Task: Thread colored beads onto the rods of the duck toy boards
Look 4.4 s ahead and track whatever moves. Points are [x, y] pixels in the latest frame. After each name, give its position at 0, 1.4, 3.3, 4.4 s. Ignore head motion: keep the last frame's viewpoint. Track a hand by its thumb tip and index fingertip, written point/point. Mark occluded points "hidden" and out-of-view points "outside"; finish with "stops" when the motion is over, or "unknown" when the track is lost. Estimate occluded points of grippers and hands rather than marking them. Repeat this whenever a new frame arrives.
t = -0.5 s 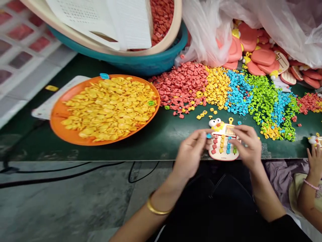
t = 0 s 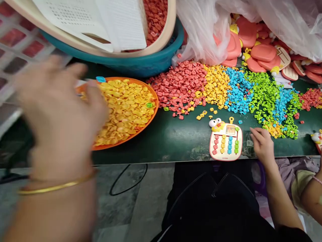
duck toy board: hidden hidden [250, 32] [222, 137]
left hand: [115, 88]/[94, 68] [242, 147]/[239, 157] [242, 30]/[241, 20] [220, 146]/[222, 133]
right hand: [251, 135]/[247, 129] [243, 154]/[237, 150] [276, 145]/[269, 134] [190, 107]/[190, 108]

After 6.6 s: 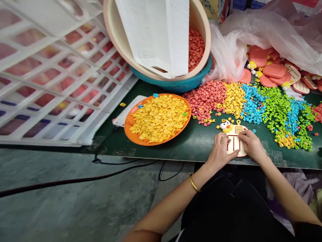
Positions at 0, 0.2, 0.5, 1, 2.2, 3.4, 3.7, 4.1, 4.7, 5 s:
left hand: [238, 150]/[232, 141] [238, 150]/[233, 138] [238, 150]/[238, 136] [239, 149]/[236, 135] [238, 147]/[244, 136] [236, 145]/[233, 134] [235, 145]/[241, 135] [236, 146]/[241, 140] [235, 145]/[233, 138] [236, 146]/[239, 139]
right hand: [240, 135]/[234, 136] [220, 117]/[215, 117] [233, 120]/[230, 121] [243, 126]/[239, 127] [244, 124]/[244, 127] [226, 118]/[225, 119] [246, 127]/[241, 126] [246, 134]/[241, 135] [235, 128]/[230, 128] [240, 123]/[238, 124]

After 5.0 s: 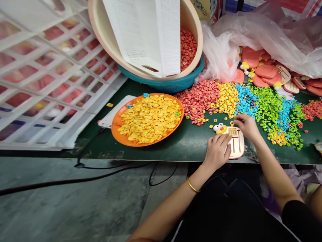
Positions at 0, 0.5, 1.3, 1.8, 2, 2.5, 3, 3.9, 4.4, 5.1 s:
left hand: [230, 145]/[233, 138] [233, 147]/[228, 143] [234, 147]/[230, 139] [234, 147]/[233, 138] [234, 147]/[232, 137] [233, 147]/[230, 139] [233, 147]/[230, 139] [234, 146]/[229, 139] [233, 145]/[228, 140] [233, 144]/[230, 134]
right hand: [234, 122]/[232, 124] [240, 135]/[235, 135] [242, 131]/[238, 131] [214, 120]/[212, 119] [222, 118]/[220, 122] [240, 125]/[237, 128] [235, 128]/[233, 129] [212, 125]/[211, 126] [240, 137]/[235, 137] [232, 130]/[231, 130]

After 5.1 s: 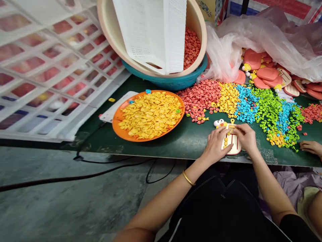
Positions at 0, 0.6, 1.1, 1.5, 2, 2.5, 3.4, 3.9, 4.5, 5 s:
left hand: [231, 143]/[229, 133] [232, 143]/[230, 135] [232, 144]/[230, 136] [233, 145]/[231, 136] [233, 145]/[231, 137] [232, 145]/[230, 137] [233, 143]/[230, 131] [234, 143]/[230, 131] [235, 143]/[239, 136] [236, 147]/[233, 143]
right hand: [231, 130]/[230, 130] [236, 134]/[231, 132] [234, 136]/[230, 137] [243, 134]/[239, 132] [243, 130]/[239, 129] [244, 118]/[242, 114] [241, 127]/[237, 125] [238, 148]/[235, 135] [249, 120]/[244, 120] [242, 130]/[236, 129]

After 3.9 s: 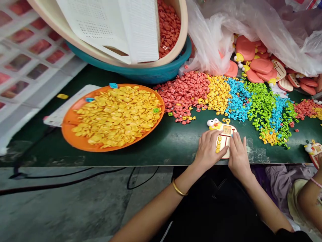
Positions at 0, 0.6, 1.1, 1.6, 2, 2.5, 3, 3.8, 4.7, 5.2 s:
left hand: [226, 146]/[222, 133] [228, 146]/[232, 138] [229, 149]/[226, 145] [229, 148]/[231, 137] [229, 150]/[232, 135] [230, 150]/[227, 145] [230, 150]/[227, 145] [230, 150]/[238, 139] [231, 146]/[233, 136] [231, 147]/[230, 137]
right hand: [231, 151]/[227, 136] [242, 119]/[237, 119] [235, 131]/[228, 130] [241, 122]/[238, 122] [237, 128]/[234, 128] [239, 128]/[233, 128] [235, 131]/[230, 129] [235, 128]/[235, 128] [250, 126]/[246, 123] [235, 130]/[230, 128]

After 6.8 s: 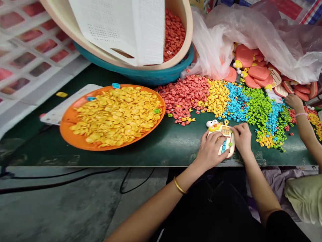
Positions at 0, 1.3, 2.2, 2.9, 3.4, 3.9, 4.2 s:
left hand: [228, 149]/[228, 140] [232, 152]/[230, 128] [233, 152]/[232, 128] [232, 154]/[233, 139] [220, 136]/[211, 121] [218, 137]/[211, 119] [217, 136]/[214, 122]
right hand: [232, 129]/[230, 132] [233, 129]/[231, 130] [232, 136]/[226, 132] [256, 140]/[256, 139] [255, 140]/[253, 138] [235, 137]/[231, 137] [234, 138]/[231, 137]

